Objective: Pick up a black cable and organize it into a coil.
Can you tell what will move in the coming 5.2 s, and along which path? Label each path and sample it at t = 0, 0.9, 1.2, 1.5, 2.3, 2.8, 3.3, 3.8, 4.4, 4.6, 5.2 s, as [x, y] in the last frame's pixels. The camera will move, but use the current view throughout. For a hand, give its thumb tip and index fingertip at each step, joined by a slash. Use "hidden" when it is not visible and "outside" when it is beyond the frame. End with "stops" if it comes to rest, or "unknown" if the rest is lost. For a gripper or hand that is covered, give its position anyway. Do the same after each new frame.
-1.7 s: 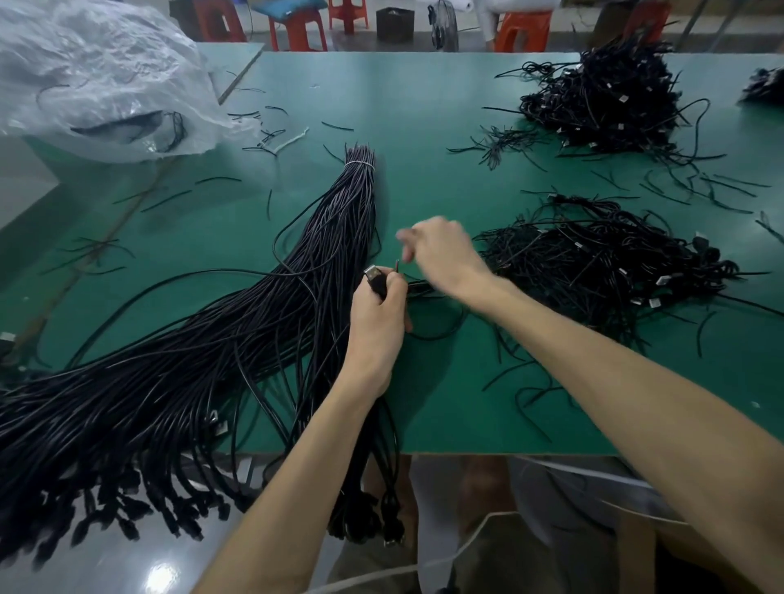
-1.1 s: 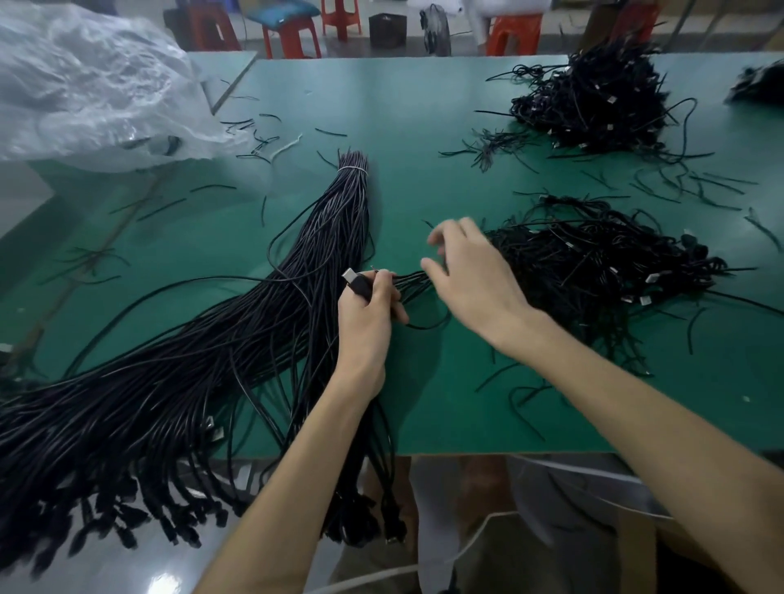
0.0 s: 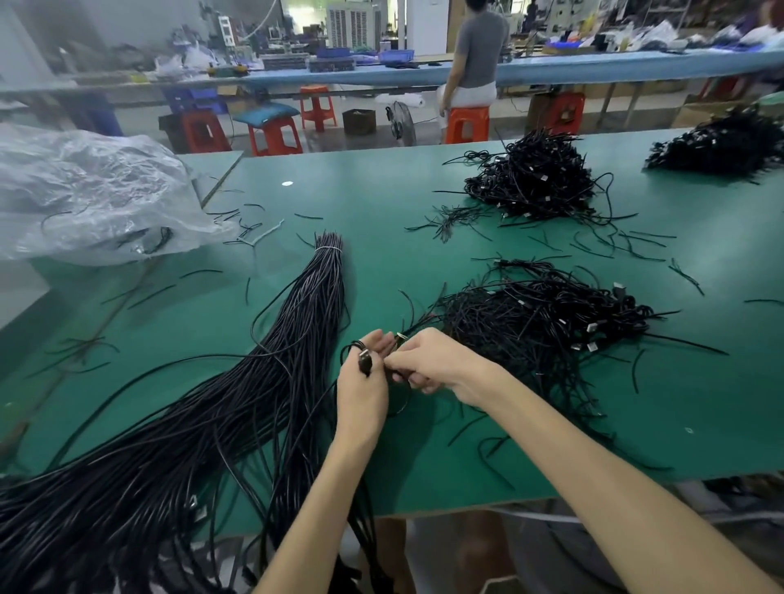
black USB cable: [381, 363] [410, 370] [410, 393] [436, 405] [403, 406] [409, 401] [440, 407] [411, 446] [415, 438] stops
left hand: [370, 355]/[380, 334] [336, 337]/[352, 329] [326, 296]/[327, 326] [505, 413]/[462, 482] [380, 330]/[389, 348] [439, 352]/[406, 427] [466, 422]/[482, 446] [433, 392]/[453, 455] [439, 413]/[451, 466] [432, 413]/[440, 460] [419, 408]/[402, 408]
right hand: [394, 368]/[399, 377] [468, 362]/[499, 320] [464, 383]/[483, 329] [510, 344]/[504, 329] [441, 427]/[431, 411] [409, 451]/[410, 393] [439, 459]/[437, 427] [416, 467]/[400, 427] [409, 463]/[406, 429] [407, 462]/[408, 427] [435, 451]/[432, 440]

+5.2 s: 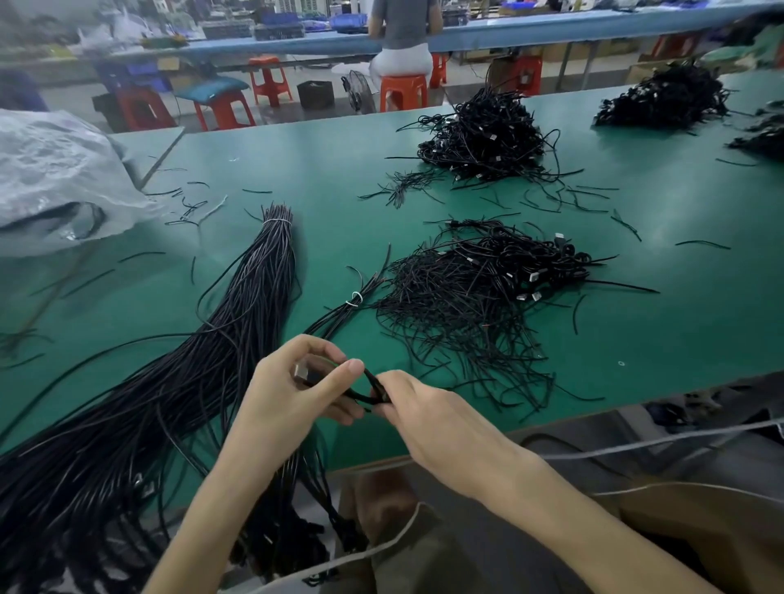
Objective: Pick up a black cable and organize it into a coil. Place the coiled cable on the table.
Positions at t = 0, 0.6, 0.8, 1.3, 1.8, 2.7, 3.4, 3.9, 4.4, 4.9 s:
black USB cable: [358, 389] [373, 391] [381, 396] [397, 386] [394, 347] [351, 324] [352, 324] [366, 334] [366, 338] [372, 345]
black twist tie: hidden hidden hidden hidden hidden [464, 314] [461, 265] [372, 325] [367, 350] [367, 361]
left hand: [357, 362]/[344, 365] [377, 363]/[380, 373] [378, 377]/[375, 376] [400, 394]/[379, 402] [387, 343]/[368, 383] [347, 324]/[349, 360] [345, 321]/[351, 361] [353, 324]/[367, 364] [355, 324]/[358, 376] [360, 336]/[385, 346]
right hand: [379, 403]/[378, 394] [397, 402]/[390, 379] [397, 404]/[395, 404] [433, 387]/[411, 390] [412, 354]/[399, 322] [464, 312]/[466, 313] [454, 272]/[467, 264] [363, 330]/[383, 327] [365, 358]/[381, 340] [363, 368]/[361, 342]

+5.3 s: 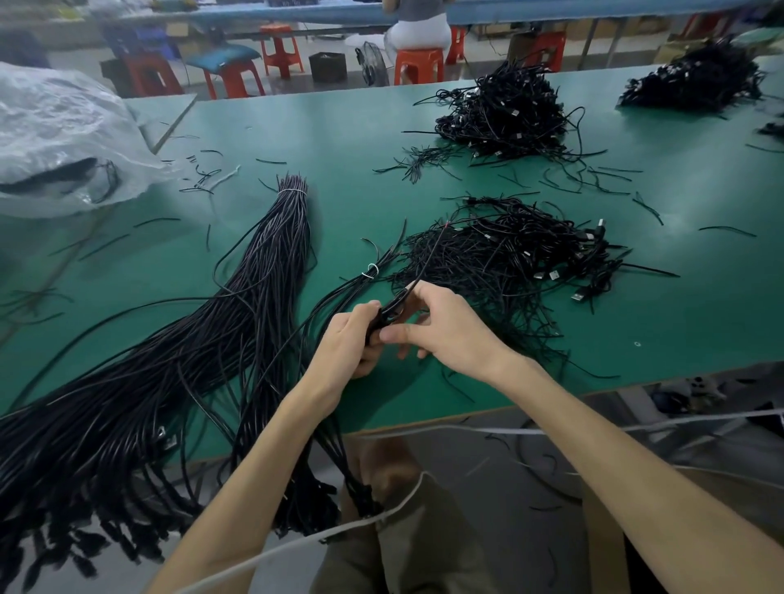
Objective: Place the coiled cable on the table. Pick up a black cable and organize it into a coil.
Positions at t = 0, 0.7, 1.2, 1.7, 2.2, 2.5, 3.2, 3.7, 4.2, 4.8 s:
black USB cable: [385, 317] [374, 313] [379, 315] [393, 297] [389, 326] [399, 321] [387, 326] [580, 237] hidden hidden
thin banded bundle of black cables: [318, 314] [318, 314] [318, 314] [318, 314] [318, 314] [318, 314] [318, 314] [325, 313] [332, 312] [337, 314]
black twist tie: [379, 333] [377, 323] [385, 301] [398, 301] [403, 320] [408, 320] [406, 315] hidden hidden hidden
left hand: [376, 304]/[376, 339] [367, 300]/[357, 335] [369, 293]/[388, 319] [387, 303]/[387, 296] [380, 296]/[404, 291] [391, 322]/[407, 325] [389, 302]/[394, 350] [336, 333]/[309, 323] [339, 318]/[328, 337] [335, 345]/[348, 322]
right hand: [376, 335]/[395, 315] [384, 325]/[388, 346] [397, 304]/[413, 323] [403, 311]/[409, 328] [416, 319]/[428, 335] [418, 315]/[422, 325] [424, 310]/[431, 327] [586, 243]/[567, 258] [513, 267]/[508, 266] [353, 326]/[359, 332]

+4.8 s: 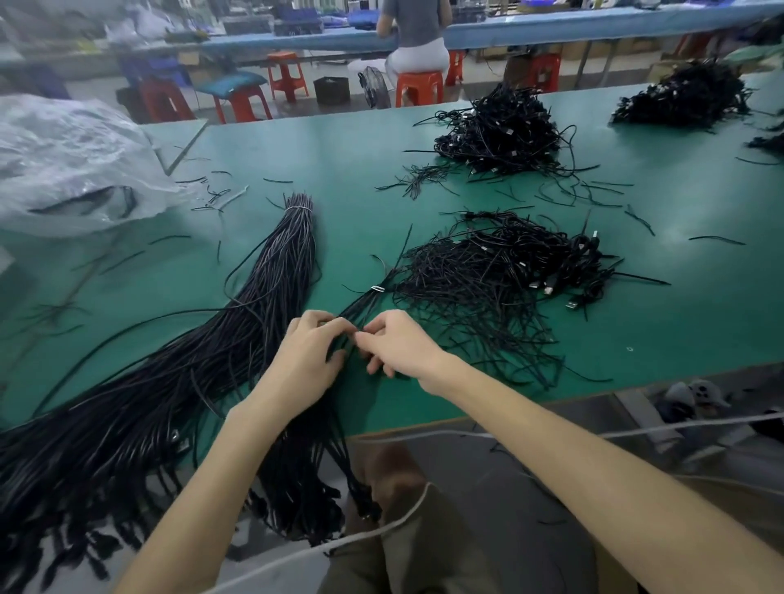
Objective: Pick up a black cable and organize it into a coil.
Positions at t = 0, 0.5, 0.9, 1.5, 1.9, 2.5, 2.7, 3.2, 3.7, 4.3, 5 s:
black USB cable: [352, 340] [364, 341] [386, 342] [388, 335] [387, 335] [384, 352] [385, 349] [388, 346] [387, 352] [394, 348] [360, 337]
thin banded bundle of black cables: [341, 323] [354, 326] [331, 288] [335, 230] [346, 253] [339, 319] [347, 313] [325, 255] [332, 256] [315, 272] [315, 272]
left hand: [338, 353]/[350, 331] [346, 334]/[335, 340] [340, 285]/[338, 288] [338, 218]/[334, 221] [352, 251]/[335, 245] [347, 338]/[322, 340] [331, 326]/[329, 335] [328, 241]/[323, 257] [351, 273]/[344, 266] [401, 362]/[395, 391] [342, 291]/[357, 316]
right hand: [356, 334]/[361, 340] [370, 319]/[369, 333] [387, 302]/[379, 316] [382, 301]/[371, 313] [382, 301]/[370, 306] [378, 307]/[369, 316] [379, 305]/[368, 315] [383, 301]/[372, 310] [384, 300]/[372, 312] [388, 299]/[381, 314] [367, 319]/[379, 344]

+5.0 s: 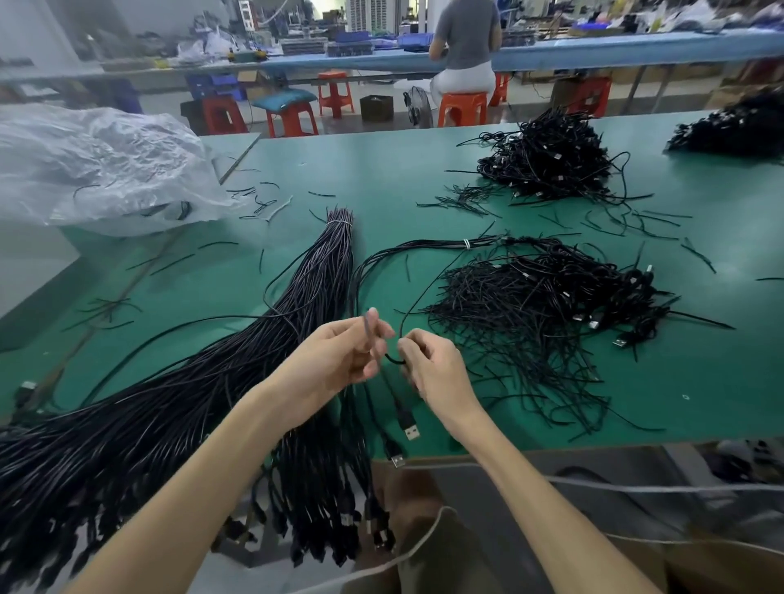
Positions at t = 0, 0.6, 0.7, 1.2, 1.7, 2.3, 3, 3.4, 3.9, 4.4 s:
black USB cable: [394, 359] [399, 375] [396, 368] [366, 357] [347, 329] [304, 315] [328, 315] [358, 302] [389, 351] [375, 350]
left hand: [380, 312]/[393, 338] [394, 333]/[393, 371] [392, 331]/[395, 369] [345, 328]/[359, 327] [336, 331]/[348, 318] [302, 320]/[308, 322] [325, 322]/[333, 313] [324, 288]/[359, 310] [358, 272]/[379, 286] [307, 261]/[302, 270]
right hand: [402, 340]/[412, 367] [397, 355]/[424, 374] [395, 357]/[421, 378] [392, 339]/[395, 369] [406, 277]/[417, 268] [412, 224]/[434, 230] [456, 247]/[450, 241] [522, 275]/[531, 269] [386, 330]/[388, 317] [405, 356]/[427, 396]

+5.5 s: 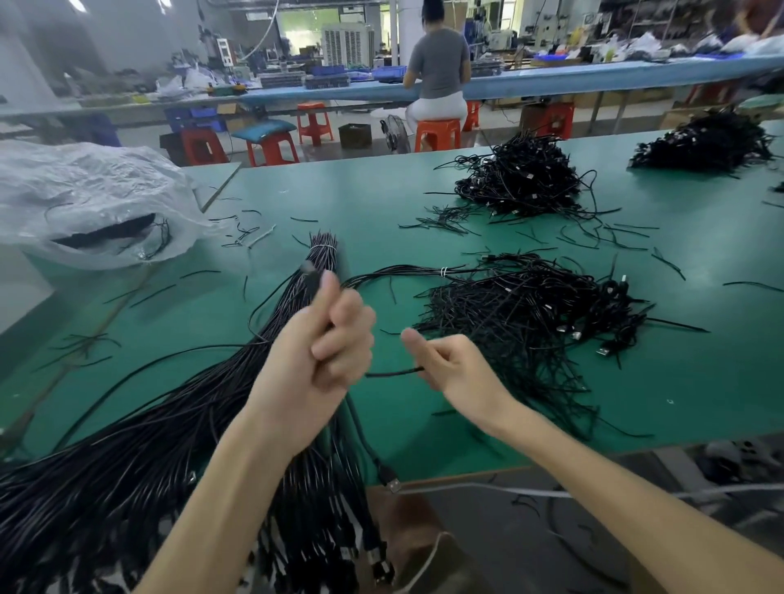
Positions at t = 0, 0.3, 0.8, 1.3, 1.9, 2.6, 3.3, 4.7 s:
black USB cable: [377, 374] [389, 341] [374, 377] [376, 349] [390, 358] [379, 360] [404, 370] [404, 377]
left hand: [337, 272]/[346, 325] [403, 341]/[424, 352] [364, 290]/[364, 346] [358, 304]/[404, 299] [388, 315]/[416, 354] [388, 337]/[400, 376] [400, 375]/[401, 371] [410, 381]/[389, 400]
right hand: [401, 331]/[446, 375] [399, 296]/[439, 346] [426, 299]/[467, 345] [401, 318]/[437, 376] [380, 378]/[379, 351] [378, 394]/[372, 356] [395, 392]/[389, 362] [430, 389]/[422, 393]

